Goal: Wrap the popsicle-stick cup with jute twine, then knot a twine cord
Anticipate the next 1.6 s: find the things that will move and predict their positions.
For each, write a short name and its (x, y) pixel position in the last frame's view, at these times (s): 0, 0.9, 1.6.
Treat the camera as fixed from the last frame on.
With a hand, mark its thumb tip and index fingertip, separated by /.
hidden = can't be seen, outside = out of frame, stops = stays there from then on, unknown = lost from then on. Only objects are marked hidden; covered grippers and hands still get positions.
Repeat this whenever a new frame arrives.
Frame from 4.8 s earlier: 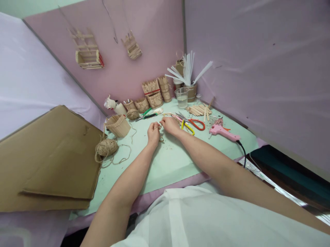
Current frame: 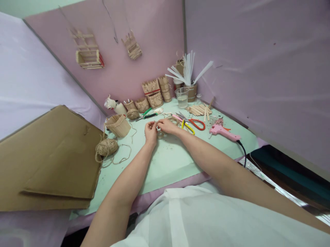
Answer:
left hand: (156, 122)/(154, 123) (158, 123)/(157, 124) (164, 124)/(163, 127)
right hand: (158, 124)/(157, 128) (159, 122)/(159, 124) (162, 117)/(163, 120)

